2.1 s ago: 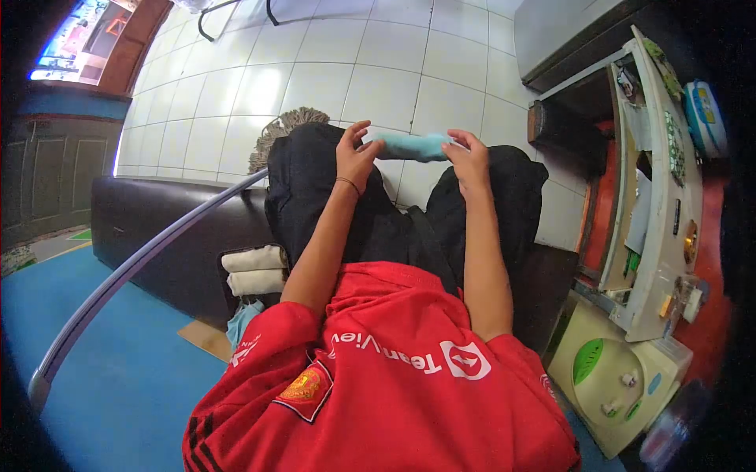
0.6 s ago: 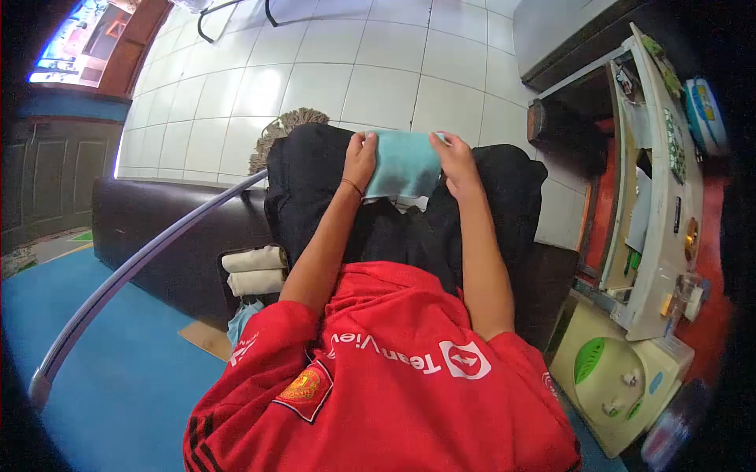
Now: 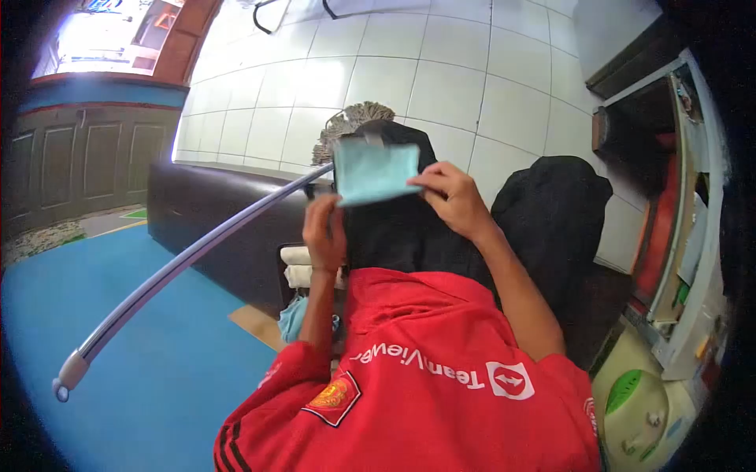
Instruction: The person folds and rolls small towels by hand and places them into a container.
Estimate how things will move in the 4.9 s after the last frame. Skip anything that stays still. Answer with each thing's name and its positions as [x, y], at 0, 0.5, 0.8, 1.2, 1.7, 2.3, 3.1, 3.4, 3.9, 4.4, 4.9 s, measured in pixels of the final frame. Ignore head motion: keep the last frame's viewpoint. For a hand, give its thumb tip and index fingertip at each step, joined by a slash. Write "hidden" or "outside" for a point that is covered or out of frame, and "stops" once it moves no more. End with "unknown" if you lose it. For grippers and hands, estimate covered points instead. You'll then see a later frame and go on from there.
left hand: [335, 208]/[335, 200] [353, 206]/[341, 201] [351, 210]/[341, 205] [323, 176]/[327, 173] [336, 192]/[341, 198] [346, 153]/[319, 148] [335, 178]/[319, 170] [344, 194]/[325, 184] [335, 194]/[326, 190] [338, 186]/[320, 180] [390, 167]/[378, 149]
right hand: [430, 193]/[414, 179] [421, 194]/[423, 187] [417, 200]/[422, 198] [414, 156]/[416, 151] [411, 181]/[413, 174] [398, 157]/[408, 141] [408, 178]/[422, 154] [407, 180]/[419, 163] [408, 182]/[417, 157] [408, 166]/[415, 152] [412, 164]/[412, 147]

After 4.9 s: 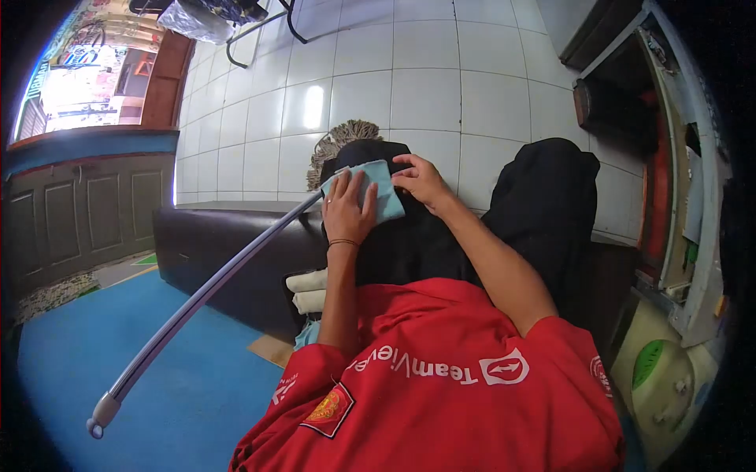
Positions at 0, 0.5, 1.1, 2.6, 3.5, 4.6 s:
light blue towel: [370, 192] [369, 192] [363, 198] [358, 216] stops
left hand: [372, 187]/[358, 171] [397, 205]/[371, 169] [362, 241]/[359, 217] [325, 239]/[325, 235] [336, 249]/[330, 234] [327, 243]/[324, 233]
right hand: [394, 180]/[392, 162] [399, 177]/[379, 158] [409, 191]/[397, 173] [393, 217]/[391, 211] [399, 226]/[392, 211] [392, 222]/[388, 206]

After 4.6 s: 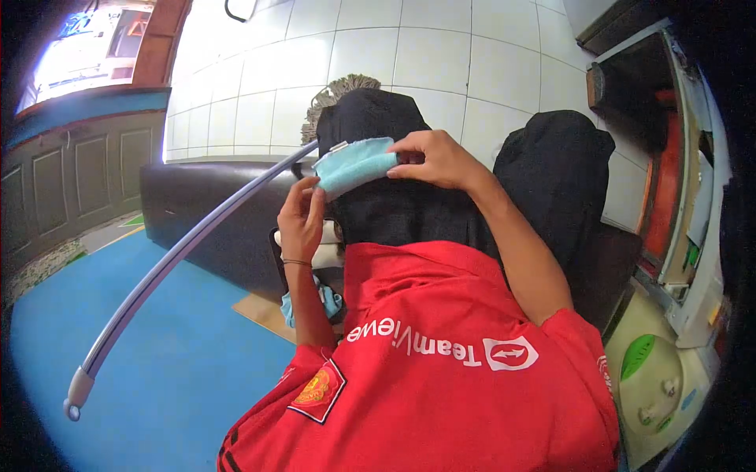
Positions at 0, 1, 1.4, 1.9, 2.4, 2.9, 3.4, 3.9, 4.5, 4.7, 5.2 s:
light blue towel: [356, 166] [358, 154] [368, 138] [369, 133] [344, 136] [386, 109] [357, 164] [307, 288] [318, 286] stops
left hand: [321, 193]/[318, 182] [339, 174]/[337, 147] [358, 147]/[363, 124] [372, 143]/[367, 118] [324, 97]/[337, 102] [395, 100]/[414, 104] [319, 141]/[348, 135] [275, 281]/[287, 266] [314, 287]/[318, 290] [322, 282]/[322, 288] [328, 274]/[301, 295]
right hand: [395, 172]/[392, 155] [389, 143]/[393, 141] [410, 127]/[415, 128] [416, 125]/[424, 126] [413, 109]/[418, 119] [405, 125]/[417, 95] [422, 110]/[422, 110] [419, 123]/[424, 123] [420, 128]/[429, 123] [420, 132]/[429, 124] [421, 138]/[429, 125]

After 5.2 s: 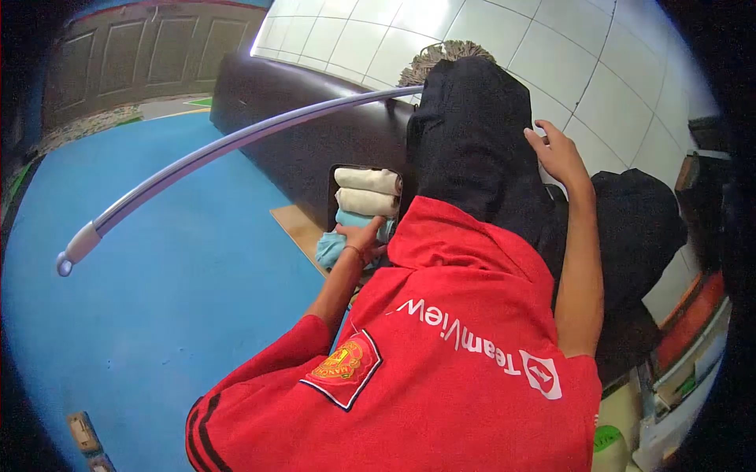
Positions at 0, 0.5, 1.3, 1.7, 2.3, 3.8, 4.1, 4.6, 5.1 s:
light blue towel: [361, 223] [360, 222] [364, 213] [372, 213] [338, 181] stops
light blue towel: [330, 249] [330, 249] [330, 249] [330, 249] [330, 249] [330, 249] [321, 215] [304, 187] [566, 106]
dark rectangular tray: [361, 221] [361, 221] [361, 221] [361, 221] [370, 202] [339, 188] stops
left hand: [381, 216]/[344, 225] [368, 214]/[357, 220] [359, 213]/[367, 212] [389, 192]/[335, 189] [357, 177]/[337, 167] [311, 184]/[294, 187] [321, 224]/[311, 219] [290, 185]/[293, 171] [535, 110]/[545, 87]
right hand: [528, 131]/[538, 123] [527, 132]/[539, 123] [523, 138]/[533, 129] [523, 138]/[534, 129] [523, 139]/[535, 132] [522, 140]/[534, 134] [522, 138]/[532, 134] [521, 137]/[532, 130] [567, 113]/[583, 82]

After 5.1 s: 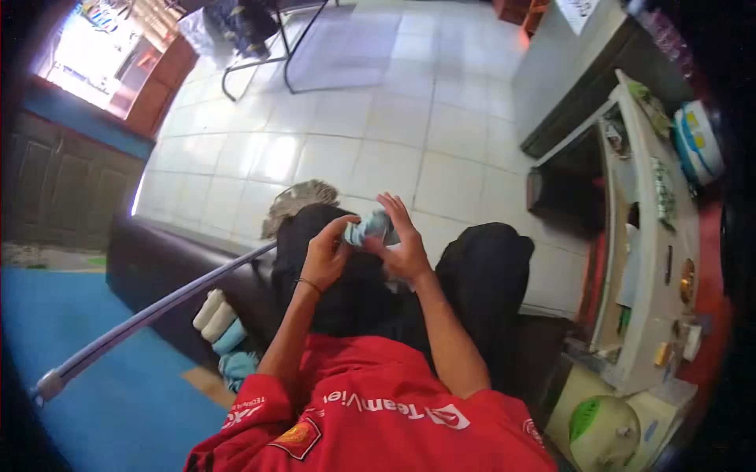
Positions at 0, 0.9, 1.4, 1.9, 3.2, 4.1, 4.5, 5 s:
light blue towel: [370, 230] [383, 239] [400, 215] [379, 217] [398, 224] [391, 233] [384, 242] [384, 236]
left hand: [353, 240]/[355, 220] [380, 236]/[379, 226] [382, 227]/[378, 224] [382, 230]/[377, 213] [342, 209]/[348, 210] [335, 209]/[340, 209] [380, 223]/[380, 221] [382, 225]/[382, 221]
right hand: [372, 234]/[383, 201] [386, 221]/[391, 216] [387, 222]/[388, 213] [392, 212]/[393, 208] [456, 197]/[457, 194] [449, 206]/[448, 205] [388, 223]/[388, 218] [394, 221]/[393, 218]

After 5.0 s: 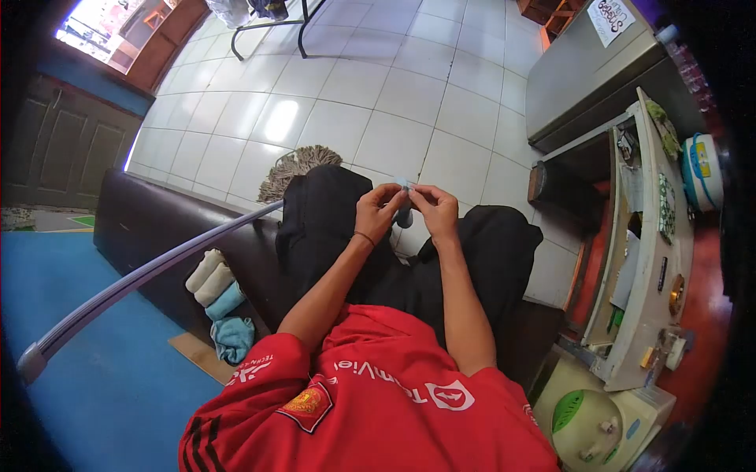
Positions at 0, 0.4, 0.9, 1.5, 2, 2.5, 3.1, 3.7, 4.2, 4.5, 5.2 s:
left hand: [402, 194]/[402, 190] [406, 195]/[404, 191] [401, 193]/[397, 188] [396, 191]/[399, 187] [387, 182]/[389, 179] [376, 177]/[375, 173] [379, 177]/[379, 176] [374, 177]/[374, 174] [398, 188]/[396, 184] [383, 181]/[383, 179] [379, 178]/[378, 176]
right hand: [414, 191]/[413, 188] [415, 193]/[412, 187] [415, 198]/[411, 181] [415, 211]/[416, 192] [425, 204]/[427, 195] [437, 192]/[444, 190] [421, 212]/[425, 205] [424, 196]/[424, 187] [430, 204]/[438, 209] [438, 198]/[445, 197] [438, 193]/[441, 188]

